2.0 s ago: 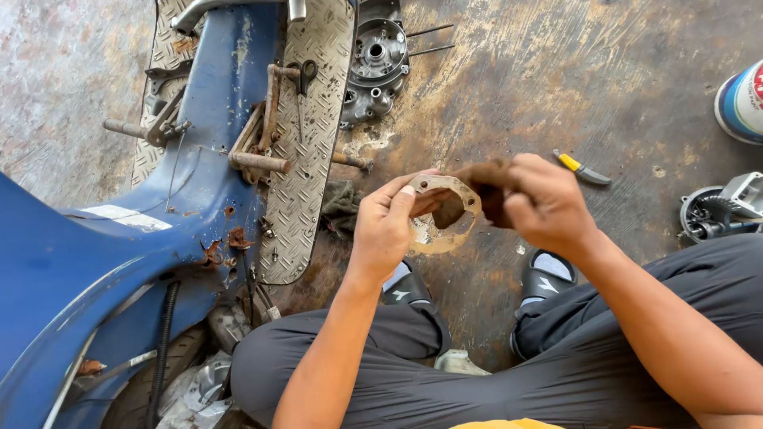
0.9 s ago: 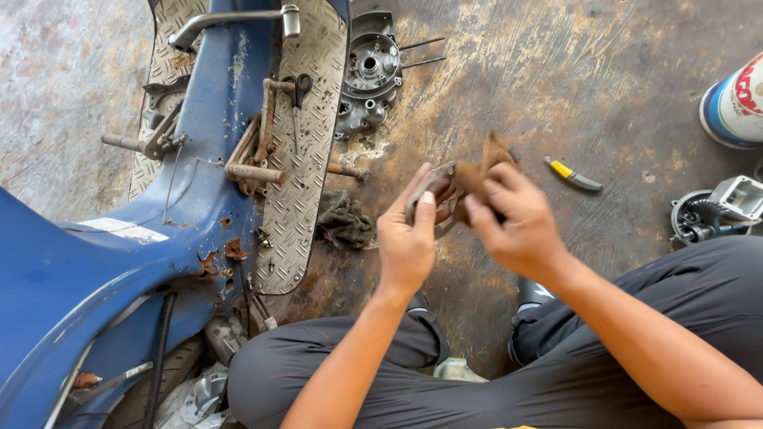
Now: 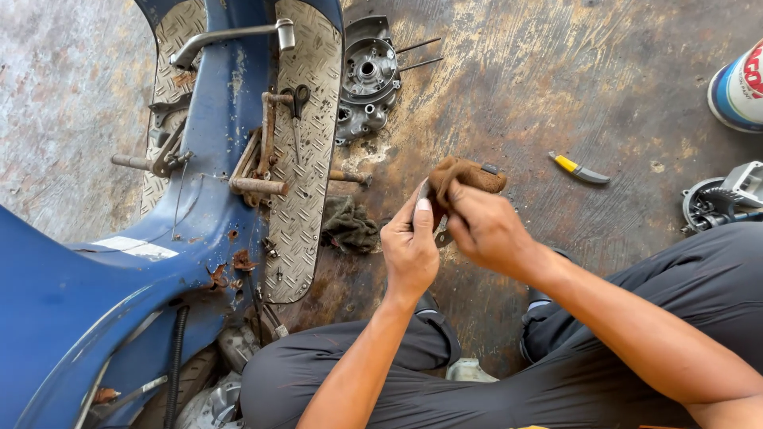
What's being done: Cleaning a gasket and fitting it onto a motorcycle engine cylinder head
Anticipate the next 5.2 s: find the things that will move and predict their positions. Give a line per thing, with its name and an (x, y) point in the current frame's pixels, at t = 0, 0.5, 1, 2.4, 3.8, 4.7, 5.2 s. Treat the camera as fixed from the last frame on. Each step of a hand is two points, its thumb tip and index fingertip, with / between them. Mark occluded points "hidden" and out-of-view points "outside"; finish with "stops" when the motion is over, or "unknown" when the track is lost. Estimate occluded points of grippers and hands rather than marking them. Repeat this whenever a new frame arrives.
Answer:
thin ring-shaped gasket: (434, 212) (434, 212) (435, 211) (459, 204) (476, 176) (462, 178) (449, 173)
brown cloth glove rag: (460, 182) (452, 181) (455, 182) (484, 200) (506, 191) (503, 190) (495, 191)
left hand: (427, 205)/(434, 180) (423, 206)/(428, 183) (425, 206)/(431, 184) (398, 191)/(421, 170) (439, 197)/(439, 196) (422, 194)/(423, 195) (410, 187)/(407, 179)
right hand: (451, 212)/(440, 177) (455, 216)/(446, 187) (458, 209)/(449, 181) (478, 178)/(478, 182) (492, 145)/(493, 165) (484, 163)/(489, 171) (491, 176)/(491, 175)

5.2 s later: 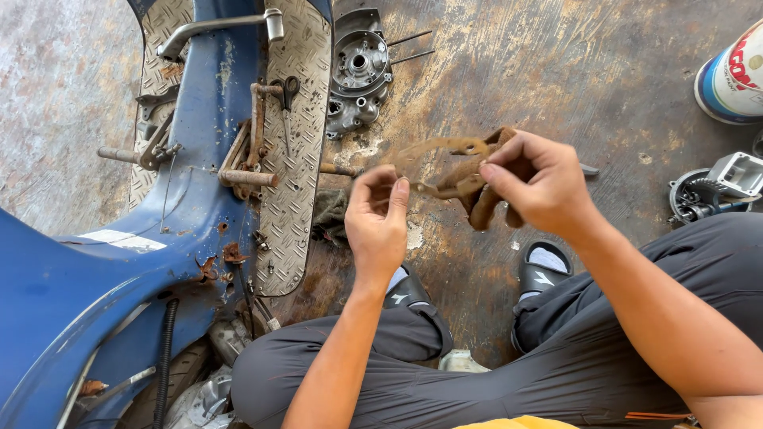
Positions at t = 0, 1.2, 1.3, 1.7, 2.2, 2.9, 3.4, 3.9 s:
thin ring-shaped gasket: (441, 168) (436, 151) (432, 150) (428, 153) (433, 151) stops
brown cloth glove rag: (486, 186) (477, 170) (474, 171) (465, 201) (471, 168) (458, 186) (470, 181) (466, 185)
left hand: (402, 182)/(399, 174) (426, 186)/(428, 188) (425, 185)/(426, 191) (418, 185)/(421, 192) (425, 185)/(424, 194) (434, 190)/(433, 196) stops
right hand: (482, 171)/(483, 170) (448, 194)/(446, 194) (448, 190)/(446, 190) (464, 172)/(458, 182) (450, 199)/(446, 188) (456, 186)/(450, 188) (446, 195)/(443, 190) (457, 190)/(449, 191)

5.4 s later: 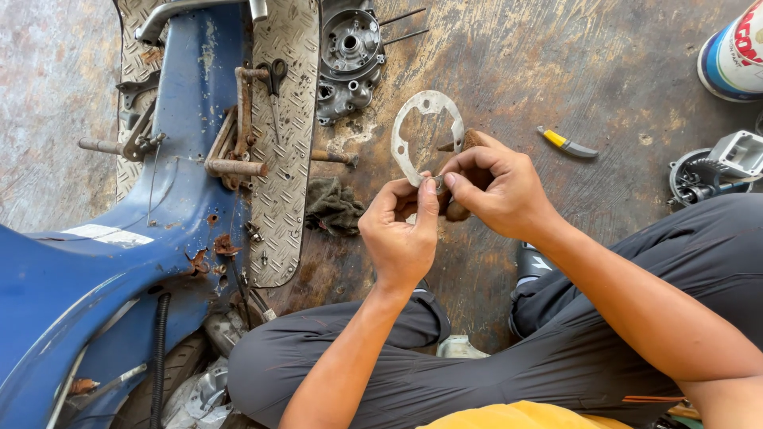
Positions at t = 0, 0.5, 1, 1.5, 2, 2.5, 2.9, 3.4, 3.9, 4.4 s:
brown cloth glove rag: (465, 179) (462, 181) (472, 171) (467, 179) (469, 180) (464, 188) (486, 174) (477, 188) (479, 186) (471, 191)
left hand: (430, 184)/(429, 186) (433, 185)/(432, 187) (424, 182)/(424, 184) (431, 182)/(430, 189) (421, 178)/(421, 186) (426, 178)/(426, 183) (408, 176)/(414, 174) (408, 177)/(413, 179) (409, 180)/(414, 182) (402, 182)/(411, 184)
right hand: (444, 183)/(439, 180) (452, 178)/(443, 179) (455, 187)/(449, 182) (451, 188)/(455, 189) (461, 179)/(460, 174) (457, 180)/(461, 182) (511, 127)/(491, 137) (485, 145)/(471, 173) (467, 157)/(463, 178) (466, 159)/(464, 176)

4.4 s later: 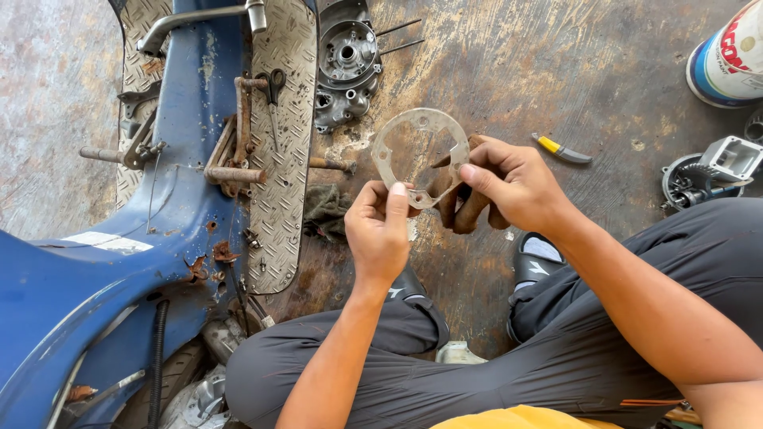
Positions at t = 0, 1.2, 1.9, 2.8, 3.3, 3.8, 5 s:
thin ring-shaped gasket: (421, 157) (442, 203) (455, 206) (452, 202) (446, 176) (429, 165) (416, 155)
brown cloth glove rag: (469, 197) (458, 186) (461, 184) (459, 184) (486, 176) (467, 202) (473, 206)
left hand: (401, 188)/(410, 190) (418, 190)/(416, 177) (377, 170)/(396, 185) (404, 173)/(416, 184) (430, 196)/(432, 198) (411, 184)/(419, 188) (433, 191)/(442, 182)
right hand: (464, 166)/(462, 183) (465, 182)/(468, 188) (473, 174)/(478, 191) (470, 175)/(476, 188) (491, 133)/(483, 162) (470, 184)/(481, 189) (466, 189)/(461, 181)

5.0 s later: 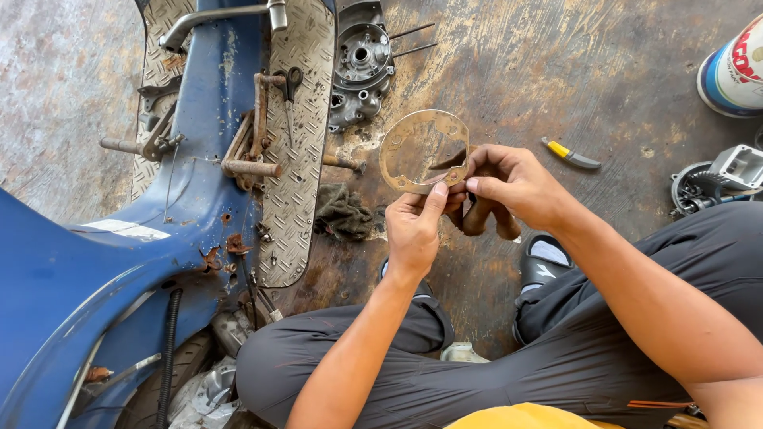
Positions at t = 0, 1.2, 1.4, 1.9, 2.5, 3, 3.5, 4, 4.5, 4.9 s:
thin ring-shaped gasket: (424, 151) (437, 160) (435, 159) (436, 160) (441, 158) (445, 156) (445, 156) (430, 149) stops
right hand: (474, 186)/(468, 178) (466, 185)/(465, 179) (464, 184)/(464, 179) (469, 180)/(466, 176) (467, 186)/(462, 182) (469, 184)/(463, 178) (460, 185)/(458, 177) (465, 184)/(462, 174) (460, 179)/(453, 179) (460, 184)/(457, 191)

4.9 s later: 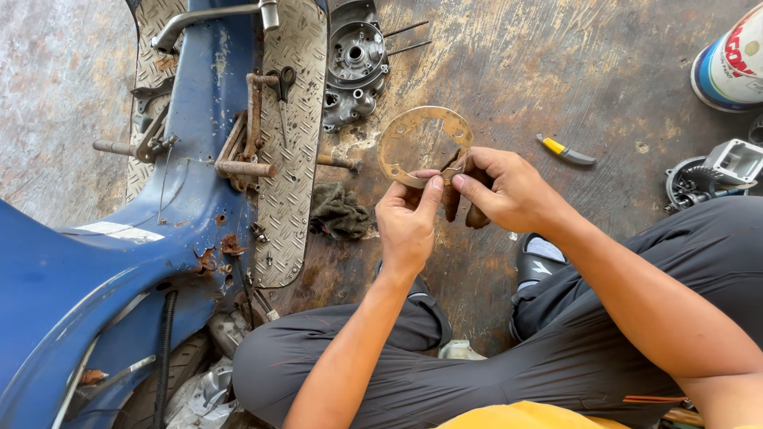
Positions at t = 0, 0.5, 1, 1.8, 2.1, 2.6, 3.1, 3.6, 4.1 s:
left hand: (439, 181)/(438, 176) (442, 179)/(444, 182) (443, 181)/(444, 181) (445, 177)/(445, 181) (426, 177)/(442, 169) (438, 178)/(444, 182) (424, 171)/(447, 181) (430, 174)/(449, 176) (443, 186)/(449, 173)
right hand: (457, 181)/(454, 189) (455, 183)/(449, 192) (453, 183)/(460, 199) (455, 184)/(460, 198) (466, 175)/(466, 191) (467, 171)/(468, 186) (461, 173)/(463, 189) (466, 175)/(465, 190) (456, 178)/(457, 167)

